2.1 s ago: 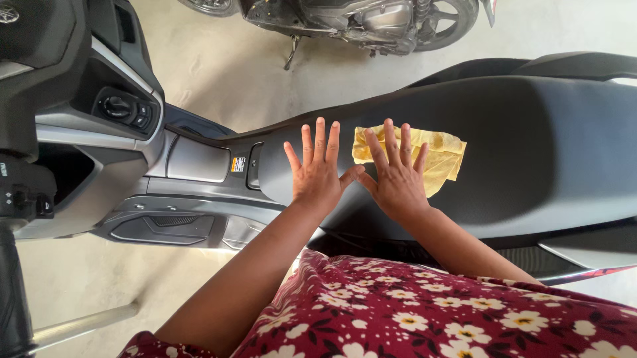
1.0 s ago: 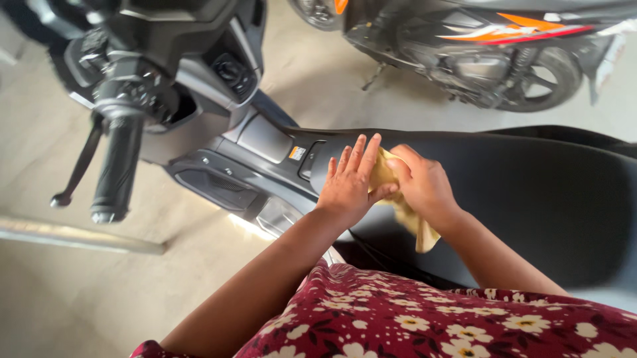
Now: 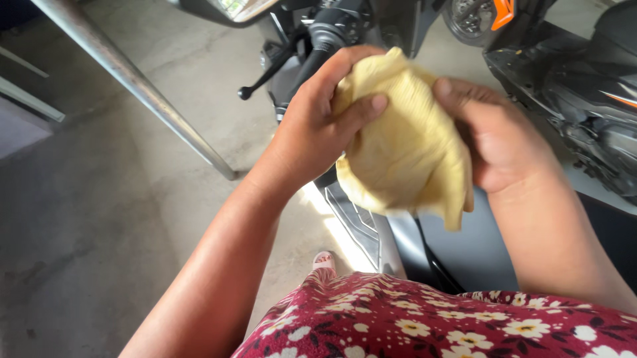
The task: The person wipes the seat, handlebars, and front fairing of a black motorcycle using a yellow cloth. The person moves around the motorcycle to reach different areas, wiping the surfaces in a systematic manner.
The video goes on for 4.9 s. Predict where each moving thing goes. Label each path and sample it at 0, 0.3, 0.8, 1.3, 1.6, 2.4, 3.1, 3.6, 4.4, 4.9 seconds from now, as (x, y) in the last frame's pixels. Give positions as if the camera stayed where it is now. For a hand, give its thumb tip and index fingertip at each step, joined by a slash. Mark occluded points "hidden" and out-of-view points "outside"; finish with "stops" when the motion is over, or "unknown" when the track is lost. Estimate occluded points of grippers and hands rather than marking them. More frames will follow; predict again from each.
yellow cloth: (403, 139) (357, 99) (329, 115) (369, 116) (391, 98) (321, 50) outside (231, 0) outside (318, 59)
left hand: (384, 100)/(382, 56) (358, 56)/(334, 18) (277, 50)/(316, 48) (330, 112)/(312, 73) (317, 121)/(298, 87) (274, 75)/(220, 7) (254, 81)/(228, 16) (177, 42)/(219, 19) (294, 114)/(298, 75) (294, 121)/(280, 91)
right hand: (442, 79)/(410, 84) (382, 18)/(368, 22) (353, 121)/(331, 23) (378, 58)/(359, 7) outside unknown

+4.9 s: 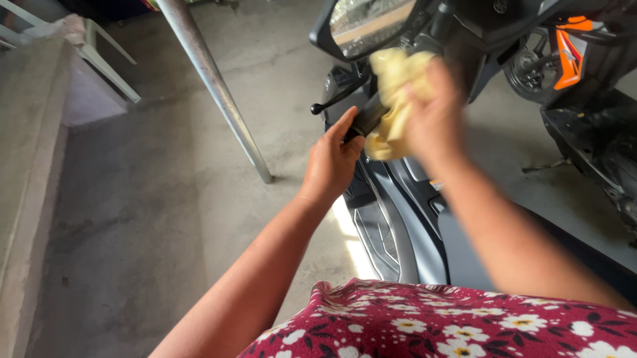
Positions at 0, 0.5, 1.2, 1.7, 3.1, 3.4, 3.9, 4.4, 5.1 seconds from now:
yellow cloth: (396, 97) (388, 117) (382, 131) (380, 147) (396, 116) (387, 120) (368, 145) (444, 212) (632, 350)
left hand: (357, 144)/(349, 116) (362, 139)/(354, 107) (365, 139)/(355, 108) (363, 136)/(353, 109) (364, 138)/(356, 108) (363, 139)/(355, 110) (363, 140)/(356, 118) (424, 211)/(419, 218) (579, 302)/(582, 273)
right hand: (406, 91)/(416, 63) (393, 121)/(398, 104) (394, 114)/(402, 96) (391, 125)/(399, 104) (406, 122)/(407, 97) (406, 120)/(396, 101) (381, 146)/(381, 120) (479, 192)/(479, 182) outside

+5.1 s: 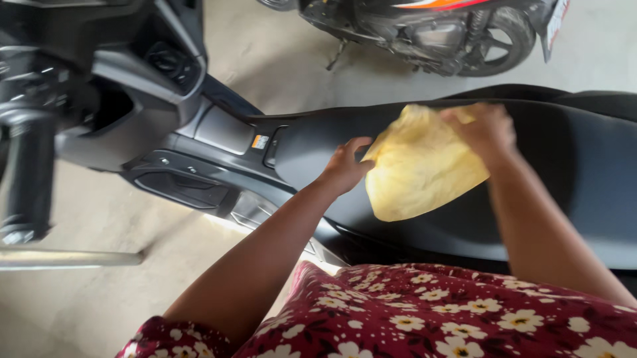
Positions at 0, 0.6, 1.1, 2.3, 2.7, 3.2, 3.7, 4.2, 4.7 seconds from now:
yellow cloth: (423, 164) (473, 153) (432, 113) (439, 98) (317, 132) (469, 108) (429, 133) (357, 153) (446, 97)
left hand: (375, 164)/(366, 138) (378, 192)/(355, 137) (379, 190)/(356, 137) (313, 190)/(308, 164) (300, 171)/(289, 139) (320, 181)/(319, 149) (319, 186)/(323, 149) (318, 189)/(322, 148) (310, 180)/(316, 151)
right hand: (441, 120)/(460, 114) (502, 138)/(505, 122) (428, 144)/(427, 121) (454, 90)/(459, 91) (313, 153)/(308, 145) (462, 108)/(468, 93) (436, 144)/(445, 132) (360, 176)/(345, 161) (429, 101)/(428, 92)

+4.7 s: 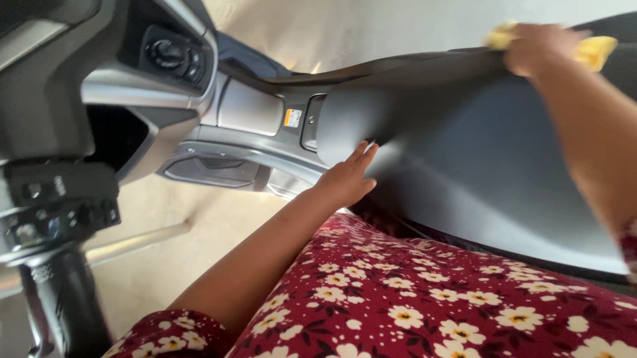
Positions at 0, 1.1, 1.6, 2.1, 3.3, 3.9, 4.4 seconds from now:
yellow cloth: (547, 45) (386, 168) (534, 195) outside outside (581, 176) outside
left hand: (369, 185)/(372, 146) (344, 160)/(346, 151) (449, 188)/(450, 148) (495, 205)/(488, 146) (624, 146)/(590, 137) (518, 181)/(517, 132) (504, 205)/(511, 153)
right hand: (520, 53)/(518, 36) (365, 199)/(359, 191) (537, 231)/(502, 209) outside outside (549, 191)/(567, 150) outside

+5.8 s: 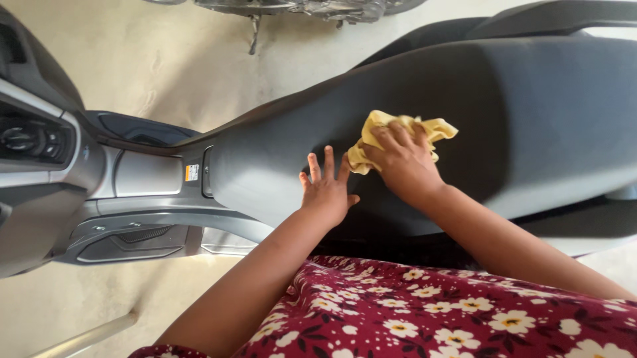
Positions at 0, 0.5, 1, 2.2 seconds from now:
yellow cloth: (396, 137) (405, 123) (544, 25) outside
right hand: (382, 164)/(370, 149) (403, 150)/(386, 133) (562, 34)/(560, 32) (599, 148)/(627, 139)

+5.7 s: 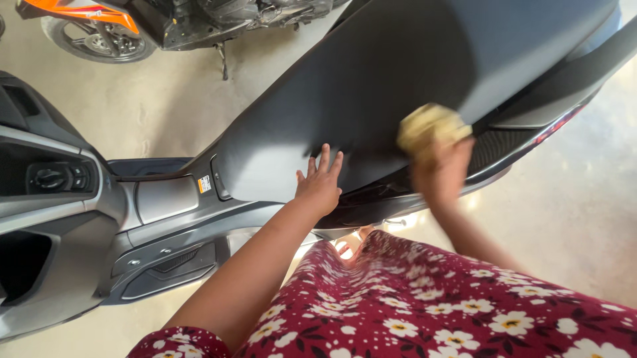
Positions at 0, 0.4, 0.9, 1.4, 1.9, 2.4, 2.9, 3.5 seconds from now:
yellow cloth: (433, 131) (458, 101) (457, 107) (455, 109) (538, 63) outside (544, 54) (516, 68)
left hand: (338, 192)/(339, 152) (336, 192)/(341, 152) (345, 185)/(340, 149) (415, 153)/(414, 102) (463, 135)/(438, 88) stops
right hand: (421, 151)/(435, 132) (446, 127)/(457, 98) (464, 122)/(455, 106) (478, 117)/(469, 99) (534, 90)/(525, 70) outside (558, 67)/(552, 36) (533, 78)/(524, 55)

